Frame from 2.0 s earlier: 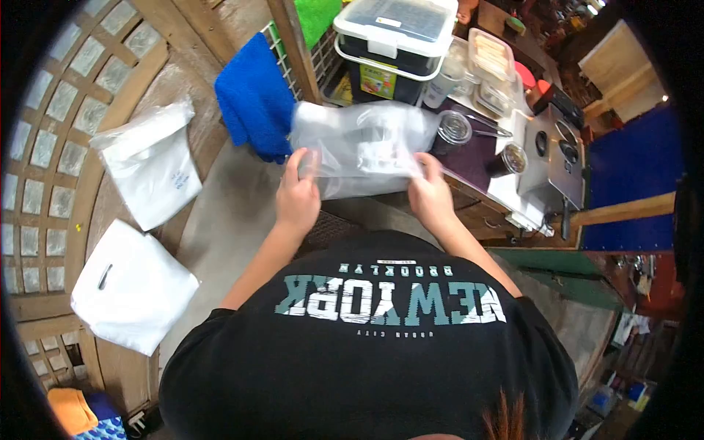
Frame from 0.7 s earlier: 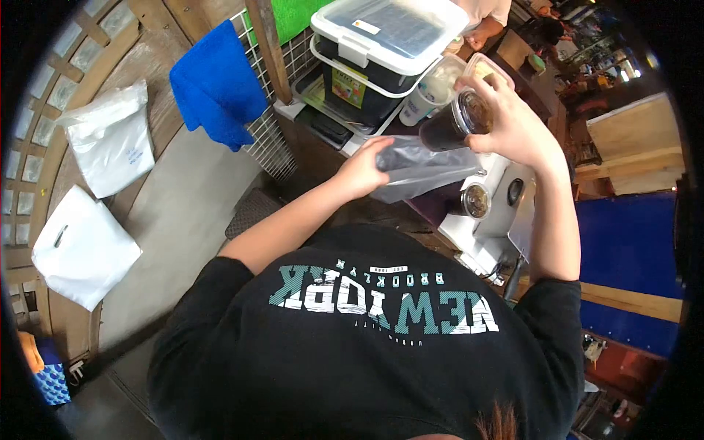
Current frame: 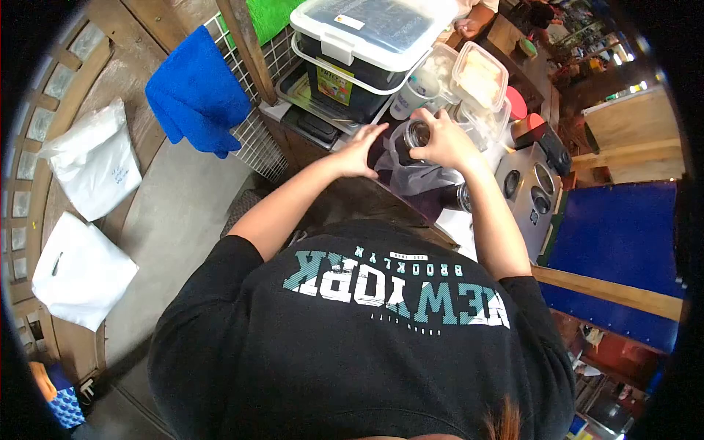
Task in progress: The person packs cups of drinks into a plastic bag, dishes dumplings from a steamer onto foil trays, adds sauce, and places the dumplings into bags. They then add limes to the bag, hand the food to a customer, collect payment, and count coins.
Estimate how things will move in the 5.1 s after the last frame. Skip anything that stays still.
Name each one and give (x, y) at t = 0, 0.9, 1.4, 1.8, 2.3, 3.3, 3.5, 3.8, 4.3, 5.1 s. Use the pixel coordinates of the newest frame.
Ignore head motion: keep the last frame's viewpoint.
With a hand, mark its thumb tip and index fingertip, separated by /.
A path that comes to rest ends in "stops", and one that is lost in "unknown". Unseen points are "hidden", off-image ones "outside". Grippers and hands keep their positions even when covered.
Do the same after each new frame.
clear plastic bag: (420, 173) (438, 155) (412, 159) (433, 154) (419, 160) (411, 164) (410, 162) (408, 164) (403, 173) (416, 159)
lidded cup of dark drink: (411, 141) (395, 138) (402, 144) (408, 149) stops
lidded cup of dark drink: (459, 198) (459, 198) (459, 198) (465, 193) (491, 181) (425, 169) (422, 165) (418, 168) (424, 167) (433, 167)
left hand: (376, 173)/(387, 123) (400, 146)/(393, 113) (355, 162)/(360, 137) (420, 200)/(431, 188) (418, 216)/(425, 197) (449, 154)/(452, 156) (448, 156)/(451, 163) (457, 176)/(458, 176) (449, 181)/(445, 180) (403, 187)/(393, 176)
right hand: (418, 153)/(417, 114) (391, 156)/(408, 118) (405, 152)/(429, 126) (462, 208)/(476, 175) (493, 191)/(514, 161) (427, 191)/(446, 151) (423, 187)/(443, 152) (418, 189)/(438, 152) (422, 194)/(439, 159) (428, 185)/(444, 152)

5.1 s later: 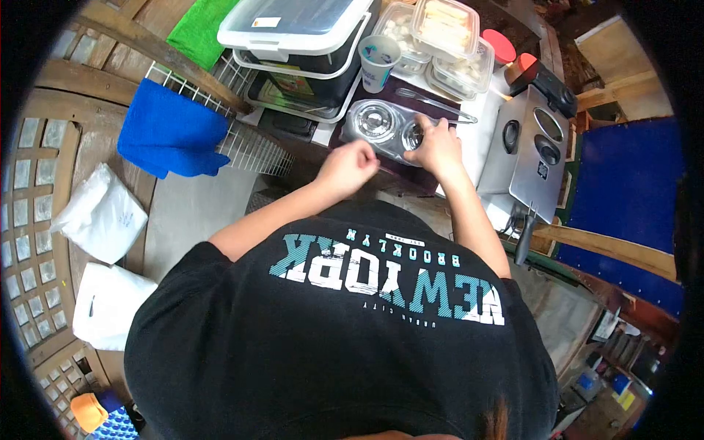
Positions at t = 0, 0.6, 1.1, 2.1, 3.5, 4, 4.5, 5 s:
clear plastic bag: (391, 132) (392, 136) (398, 133) (400, 126) (412, 137) (408, 129) (403, 128) (395, 131)
left hand: (379, 166)/(368, 156) (340, 109)/(340, 114) (371, 101)/(371, 96) (370, 141)/(351, 126) (410, 104)/(398, 74) (445, 103)/(450, 94) (359, 113)/(337, 90) (359, 97)/(353, 86)
right hand: (409, 157)/(420, 117) (439, 120)/(439, 138) (428, 111)/(422, 119) (437, 122)/(435, 127) (448, 155)/(454, 159) (451, 151)/(455, 118) (414, 139)/(427, 72) (413, 122)/(396, 96)

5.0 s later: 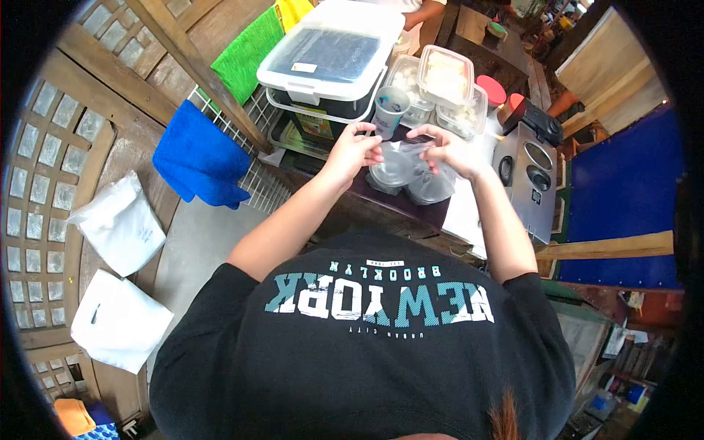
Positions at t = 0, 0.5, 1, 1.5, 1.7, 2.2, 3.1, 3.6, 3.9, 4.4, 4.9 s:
clear plastic bag: (410, 167) (421, 165) (469, 12) outside outside outside outside outside outside stops
lidded cup of dark drink: (389, 172) (398, 171) (425, 39) outside outside outside stops
lidded cup of dark drink: (429, 184) (437, 187) (488, 86) outside outside stops
left hand: (381, 138)/(374, 129) (371, 187)/(367, 167) (446, 84)/(378, 1) outside outside outside outside outside outside (309, 222)/(312, 223) (348, 245)/(343, 241)
right hand: (425, 159)/(410, 138) (432, 134)/(422, 125) unknown

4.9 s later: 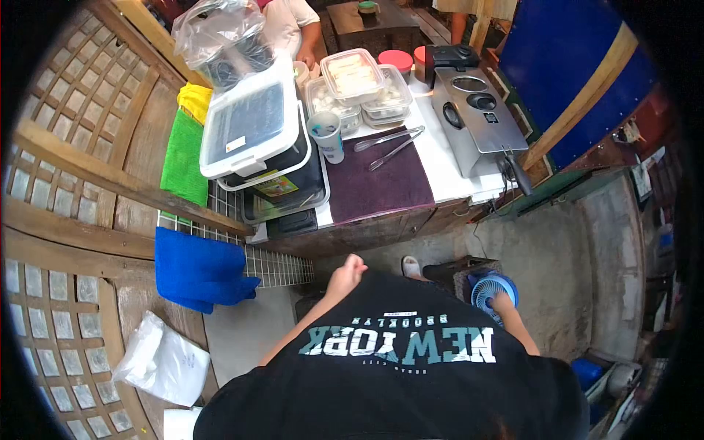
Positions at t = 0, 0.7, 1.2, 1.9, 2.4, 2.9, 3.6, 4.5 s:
left hand: (365, 266)/(359, 266) (377, 277)/(370, 268) (317, 315)/(310, 313) (312, 292)/(310, 290) (342, 324)/(339, 324) (500, 288)/(496, 273) (581, 238)/(581, 228) (612, 216)/(611, 212)
right hand: (492, 301)/(494, 299) (495, 295)/(498, 288) (497, 247)/(495, 239) (548, 295)/(549, 293) (502, 402)/(502, 398) (551, 396)/(552, 396) (604, 347)/(602, 347) (627, 278)/(626, 277)

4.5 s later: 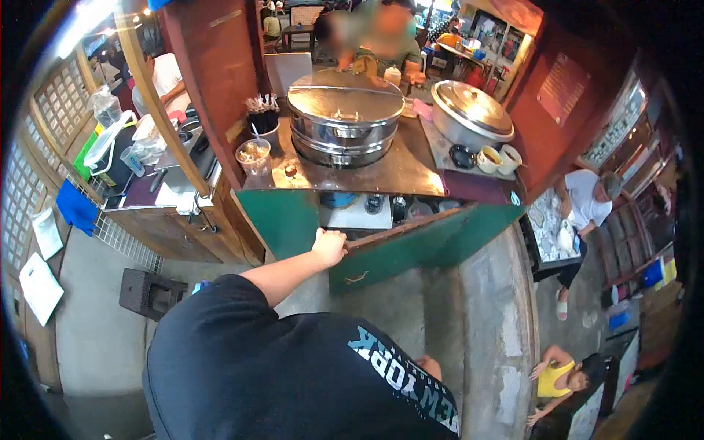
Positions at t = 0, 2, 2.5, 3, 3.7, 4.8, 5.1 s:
green cabinet door: (398, 251) (445, 298) (446, 301) (447, 303) (439, 278) (380, 175) hidden
silver foil tray: hidden hidden hidden hidden (296, 295) (259, 214) (282, 207)
left hand: (344, 252)/(341, 246) (397, 220)/(391, 220) unknown
right hand: (413, 364)/(417, 363) (455, 345)/(457, 351) unknown

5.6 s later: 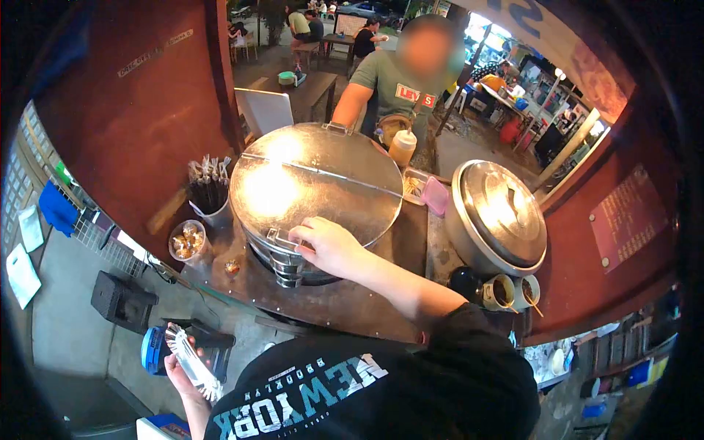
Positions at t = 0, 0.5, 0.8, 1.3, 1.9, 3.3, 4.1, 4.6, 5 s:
green cabinet door: hidden hidden hidden hidden hidden hidden hidden (362, 348) (328, 356)
silver foil tray: (194, 362) (192, 359) (189, 363) (178, 375) (173, 367) (167, 356) (187, 339) (213, 321) (201, 329)
hinged steel steamer lid: (315, 187) (312, 174) (322, 143) (332, 145) (324, 150) stops
left hand: (171, 352)/(184, 337) (163, 346)/(181, 334) (160, 349)/(178, 339) (148, 367)/(165, 356) (146, 355)/(162, 345) (144, 342)/(161, 336) (186, 327)/(187, 321) (209, 312)/(211, 308) (204, 326)/(207, 319)
right hand: (300, 250)/(296, 241) (301, 214)/(301, 207) (338, 104)/(334, 105) (348, 106)/(358, 113) (341, 127)/(346, 116) (188, 199)/(190, 198) (255, 286)/(256, 277) (306, 348)/(299, 328) (282, 348)/(295, 332)

